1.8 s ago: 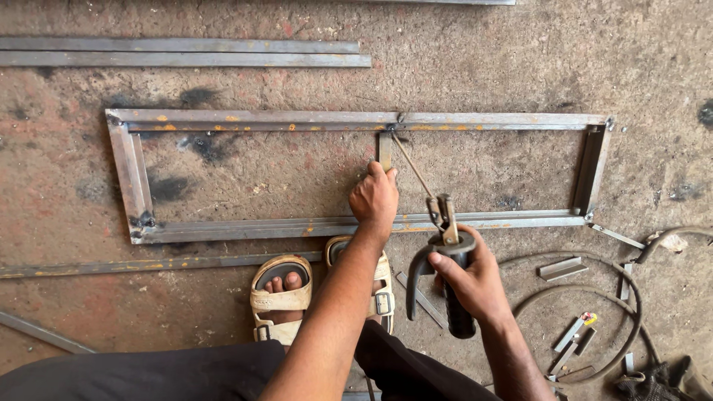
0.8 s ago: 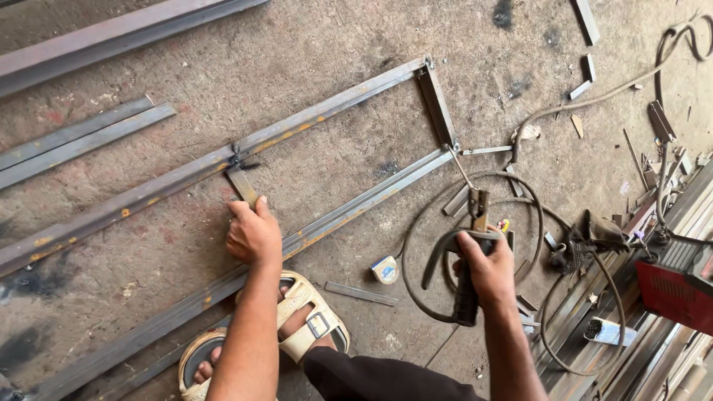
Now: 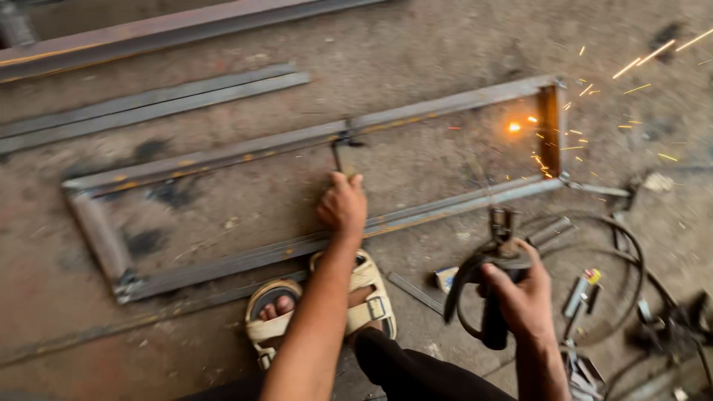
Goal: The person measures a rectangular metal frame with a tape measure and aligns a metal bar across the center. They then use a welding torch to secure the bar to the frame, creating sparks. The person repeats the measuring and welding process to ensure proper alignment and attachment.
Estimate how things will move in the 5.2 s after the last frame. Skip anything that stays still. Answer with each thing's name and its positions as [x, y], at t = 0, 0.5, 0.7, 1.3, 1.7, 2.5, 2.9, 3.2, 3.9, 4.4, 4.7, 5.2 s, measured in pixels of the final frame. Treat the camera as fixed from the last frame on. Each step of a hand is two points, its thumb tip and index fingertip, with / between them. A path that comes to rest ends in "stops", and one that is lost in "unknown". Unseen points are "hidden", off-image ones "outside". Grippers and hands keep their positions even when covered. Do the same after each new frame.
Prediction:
black welding electrode holder: [500, 278] [416, 254] [415, 253] [415, 254] [412, 252] [413, 251] [410, 249] [417, 252] [410, 247] stops
right hand: [486, 266]/[502, 239] [388, 249]/[399, 218] [388, 243]/[398, 218] [392, 249]/[402, 219] [384, 247]/[397, 218] [387, 247]/[400, 216] [385, 241]/[394, 215] [394, 249]/[407, 218] [384, 243]/[397, 215] stops

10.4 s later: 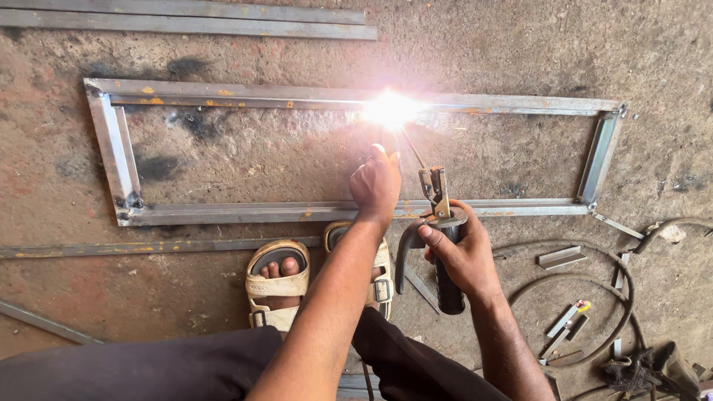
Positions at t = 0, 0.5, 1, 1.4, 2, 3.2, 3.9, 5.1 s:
black welding electrode holder: [444, 242] [443, 243] [550, 301] [552, 334] [529, 349] stops
small tape measure: hidden hidden [460, 287] [460, 287] [440, 311] [436, 197] [403, 176] [517, 127]
left hand: [396, 154]/[379, 159] [397, 153]/[377, 154] [399, 153]/[381, 158] [402, 153]/[381, 156] [329, 223]/[316, 221] [370, 207]/[362, 199] [393, 182]/[392, 169] [161, 118]/[166, 117]
right hand: [422, 229]/[437, 204] [423, 230]/[435, 210] [539, 278]/[581, 279] [541, 323]/[591, 338] [433, 315]/[450, 302] [430, 192]/[441, 192] [404, 189]/[440, 161] [512, 131]/[518, 134]

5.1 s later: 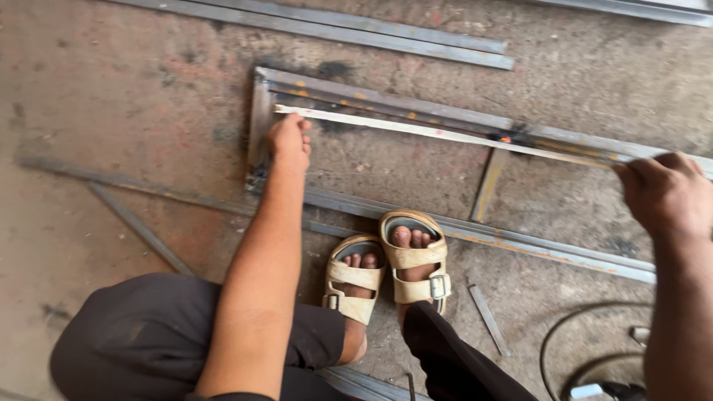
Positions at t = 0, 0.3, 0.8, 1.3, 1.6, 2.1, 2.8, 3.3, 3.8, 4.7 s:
small tape measure: [632, 169] [604, 173] [595, 179] [578, 220] [570, 223] [562, 222] [559, 232] [557, 232] [583, 267] [491, 298]
short flat metal bar: [489, 184] [489, 184] [489, 184] [489, 184] [489, 184] [489, 184] [489, 184] [468, 169] [470, 176] [470, 176]
left hand: [299, 115]/[302, 116] [286, 117]/[287, 120] [282, 132]/[282, 134] [305, 130]/[310, 146] [369, 150]/[358, 169] [372, 141]/[366, 159] [459, 176]/[442, 172] [471, 181]/[448, 170] [464, 164]/[438, 171] [344, 228]/[349, 211]
right hand: [625, 172]/[631, 177] [594, 168]/[608, 175] [587, 176]/[601, 182] [571, 218]/[582, 219] [561, 218]/[571, 219] [555, 216]/[564, 217] [550, 222]/[558, 225] [547, 224]/[557, 223] [572, 258]/[578, 260] [528, 254]/[529, 248]

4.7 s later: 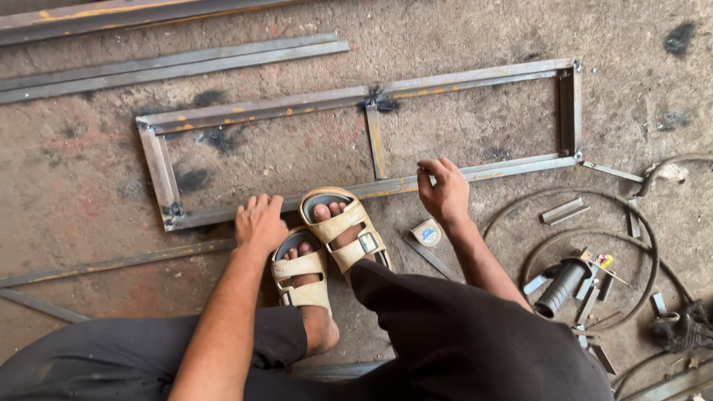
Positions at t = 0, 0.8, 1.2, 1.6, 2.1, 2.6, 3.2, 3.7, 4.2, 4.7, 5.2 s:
small dark metal rod stub: hidden hidden hidden hidden hidden [386, 104] [403, 114] [403, 128] [402, 157] [396, 159] [396, 159]
left hand: [278, 219]/[277, 203] [293, 212]/[286, 197] [292, 212]/[285, 195] [291, 211]/[285, 194] [291, 210]/[284, 192] [292, 211]/[285, 193] [284, 202]/[284, 196] [285, 206]/[285, 198] [287, 204]/[286, 197] stops
right hand: [422, 170]/[421, 165] [388, 130]/[394, 104] [381, 126]/[391, 102] [376, 124]/[390, 98] [379, 118]/[393, 97] [396, 106]/[397, 105] [422, 115]/[414, 108] [429, 126]/[429, 122] [409, 154]/[416, 157] [432, 169]/[436, 168] [498, 239]/[510, 236]

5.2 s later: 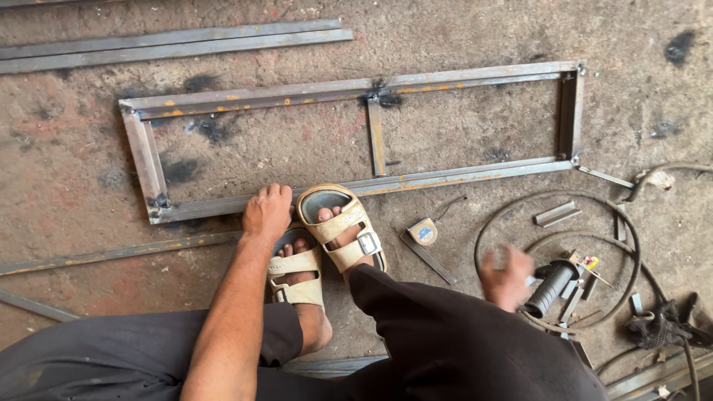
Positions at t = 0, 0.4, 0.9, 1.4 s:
black welding electrode holder: [553, 286] [570, 295] [554, 294] [553, 293]
right hand: [491, 252]/[503, 250] [550, 299]/[584, 297] [544, 310]/[570, 286] [537, 298]/[562, 282]

